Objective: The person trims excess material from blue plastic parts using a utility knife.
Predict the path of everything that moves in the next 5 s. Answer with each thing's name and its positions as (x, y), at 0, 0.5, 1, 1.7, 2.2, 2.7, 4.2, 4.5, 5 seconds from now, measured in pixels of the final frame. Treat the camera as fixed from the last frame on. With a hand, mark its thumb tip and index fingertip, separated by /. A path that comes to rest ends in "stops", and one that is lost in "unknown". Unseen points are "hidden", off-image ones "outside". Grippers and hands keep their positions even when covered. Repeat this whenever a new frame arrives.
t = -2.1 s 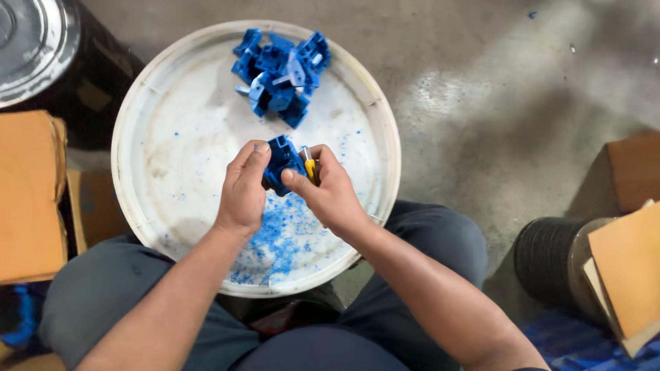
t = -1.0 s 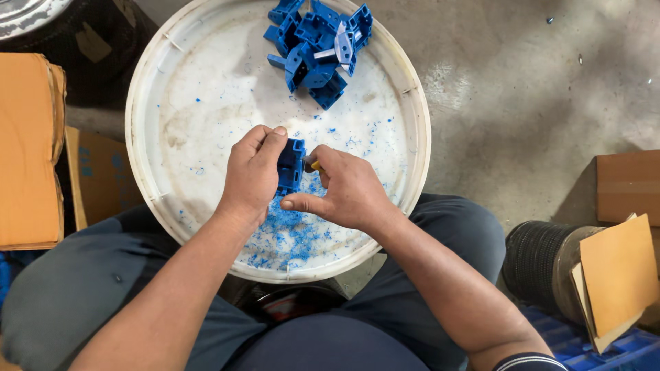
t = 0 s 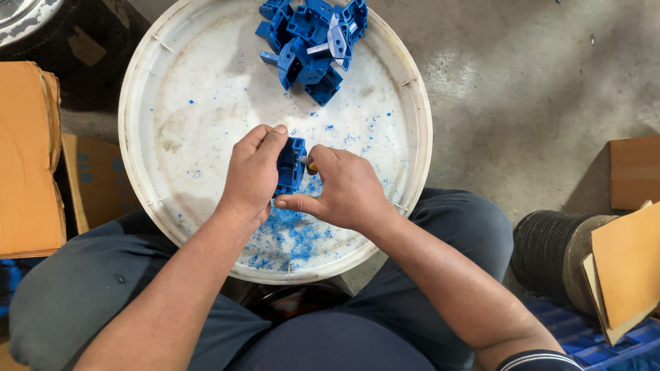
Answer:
blue plastic part: (291, 165) (290, 163) (287, 152) (290, 143) (282, 137) (287, 146) (316, 154) (316, 159) (295, 154)
yellow utility knife: (312, 167) (313, 174) (318, 175) (323, 163) (322, 160) (321, 158) (341, 165) (339, 176) (328, 166)
left hand: (281, 126)/(288, 146) (279, 126)/(284, 146) (263, 119)/(276, 126) (259, 119)/(271, 126) (283, 123)/(271, 112) (287, 122)/(279, 129) (328, 133)/(312, 142) (328, 139)/(310, 146) (303, 125)/(290, 136)
right hand: (279, 213)/(314, 168) (278, 206)/(318, 180) (288, 187)/(321, 191) (296, 167)/(324, 176) (297, 176)/(318, 169) (294, 181)/(321, 165) (315, 184)/(337, 166) (308, 192)/(341, 184) (298, 189)/(315, 167)

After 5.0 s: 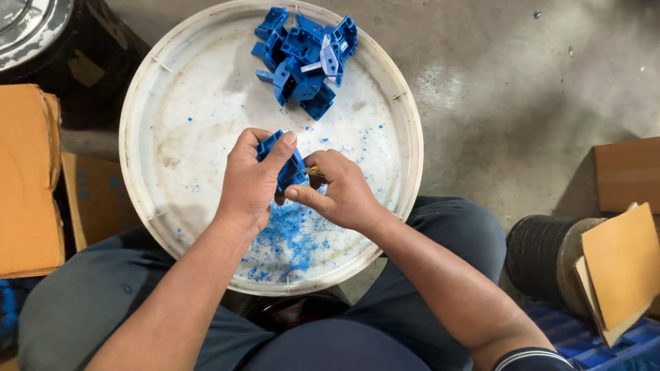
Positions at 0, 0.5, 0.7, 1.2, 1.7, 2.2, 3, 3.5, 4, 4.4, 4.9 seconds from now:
blue plastic part: (284, 162) (290, 170) (287, 173) stops
yellow utility knife: (316, 172) (320, 167) (316, 166) (307, 169) (307, 173) (307, 172) (305, 189) (309, 180) (306, 191) (308, 177) (306, 184)
left hand: (289, 133)/(278, 145) (277, 142)/(283, 137) (289, 137)/(289, 140) (286, 134)/(283, 136) (288, 137)/(284, 138) (282, 132)/(278, 135) (281, 134)/(275, 139) (282, 134)/(266, 139) (281, 133)/(262, 139) (277, 134)/(270, 140) (280, 136)/(272, 141)
right hand: (287, 196)/(304, 174) (295, 182)/(302, 174) (292, 184)/(301, 172) (278, 220)/(306, 174) (275, 214)/(311, 180) (275, 210)/(309, 181) (275, 204)/(315, 198) (279, 207)/(313, 185) (278, 200)/(315, 199) (277, 207)/(311, 182) (275, 208)/(311, 191)

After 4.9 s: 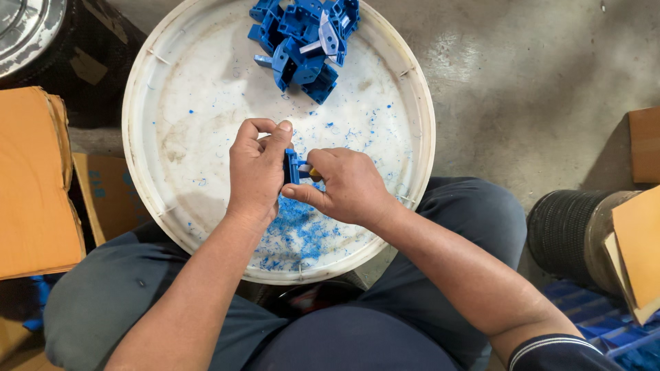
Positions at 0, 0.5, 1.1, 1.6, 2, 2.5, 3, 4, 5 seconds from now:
blue plastic part: (292, 166) (292, 168) (291, 166) (294, 166) (294, 166) (295, 165) (296, 166) (297, 168) (296, 145)
yellow utility knife: (315, 173) (314, 178) (318, 172) (325, 151) (323, 154) (322, 154) (322, 157) stops
left hand: (286, 126)/(279, 131) (288, 126)/(278, 130) (279, 125)/(274, 130) (280, 125)/(291, 147) (282, 127)/(292, 146) (284, 125)/(293, 148) (286, 126)/(295, 148) (290, 130)/(298, 152) (295, 150)/(293, 148)
right hand: (284, 198)/(320, 181) (284, 197)/(327, 187) (291, 184)/(319, 179) (298, 182)/(321, 159) (293, 191)/(321, 158) (290, 204)/(319, 159) (288, 204)/(321, 161) (288, 203)/(325, 172) (294, 177)/(328, 173)

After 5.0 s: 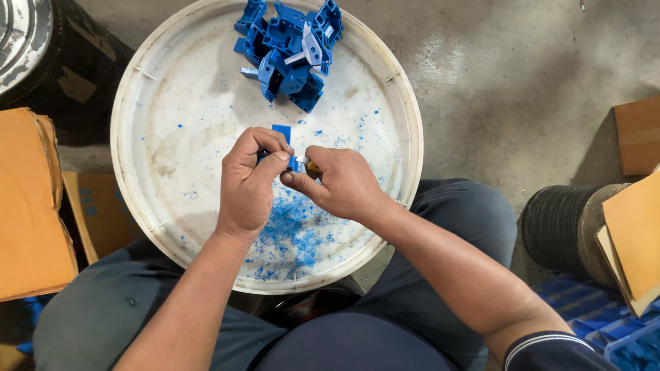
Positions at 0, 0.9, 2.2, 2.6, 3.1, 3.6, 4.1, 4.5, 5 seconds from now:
blue plastic part: (283, 150) (274, 177) (277, 178) stops
yellow utility knife: (311, 166) (296, 178) (293, 183) (299, 179) (307, 173) (314, 169) (306, 173) stops
left hand: (282, 156)/(279, 155) (265, 130)/(267, 164) (277, 137)/(273, 163) (280, 136)/(275, 163) (267, 128)/(272, 161) (284, 137)/(284, 160) (289, 139)/(286, 160) (287, 140)/(285, 162) (284, 136)/(281, 162)
right hand: (282, 183)/(317, 177) (298, 172)/(291, 175) (288, 186)/(288, 177) (290, 179)/(292, 173) (310, 158)/(305, 149) (285, 206)/(305, 168) (280, 224)/(309, 177) stops

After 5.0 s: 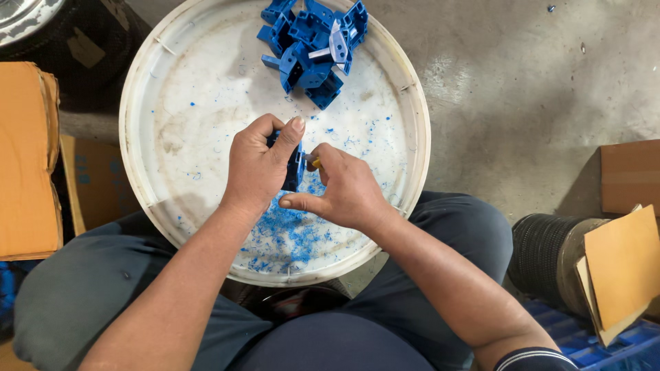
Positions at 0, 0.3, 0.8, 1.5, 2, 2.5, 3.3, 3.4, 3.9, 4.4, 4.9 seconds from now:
yellow utility knife: (317, 163) (314, 170) (309, 183) (310, 175) (311, 177) (321, 170) (322, 152) (322, 149) (321, 152) (326, 159) (331, 165)
left hand: (303, 121)/(294, 148) (303, 121)/(296, 148) (297, 119)/(291, 146) (296, 119)/(292, 146) (294, 119)/(291, 146) (268, 110)/(274, 140) (265, 114)/(272, 142) (280, 115)/(281, 139) (293, 122)/(290, 146) (281, 116)/(279, 140) (295, 120)/(290, 142)
right hand: (283, 211)/(316, 171) (281, 202)/(315, 175) (280, 199)/(311, 184) (281, 198)/(315, 179) (281, 201)/(319, 185) (288, 187)/(326, 185) (311, 165)/(321, 173) (329, 143)/(323, 157) (315, 148)/(322, 152) (306, 180)/(316, 180) (305, 166)/(325, 159)

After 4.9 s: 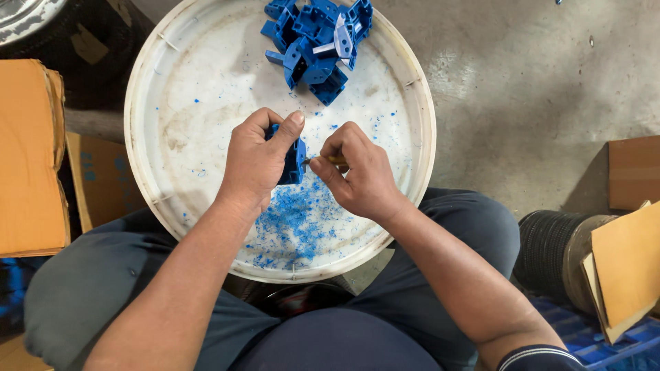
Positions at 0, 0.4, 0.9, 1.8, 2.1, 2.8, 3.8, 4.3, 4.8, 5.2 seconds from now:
blue plastic part: (291, 158) (290, 154) (288, 150) (291, 152) (291, 152) (289, 152) (292, 161) (355, 166) (283, 176) (299, 208)
yellow utility knife: (335, 161) (311, 164) (324, 162) (318, 164) (316, 163) (319, 173) (342, 120) (387, 154) (334, 188) (338, 220)
left hand: (300, 115)/(295, 137) (292, 111)/(283, 136) (278, 106)/(277, 129) (283, 107)/(280, 134) (283, 108)/(280, 134) (283, 108)/(280, 133) (294, 122)/(293, 145) (342, 150)/(340, 150) (258, 156)/(275, 158) (279, 183)/(291, 194)
right hand: (310, 161)/(330, 155) (307, 165)/(317, 167) (300, 185)/(312, 157) (295, 185)/(312, 162) (291, 186)/(309, 159) (294, 194)/(321, 187) (321, 127)/(322, 129) (367, 152)/(360, 141) (324, 198)/(315, 178) (313, 247)/(327, 217)

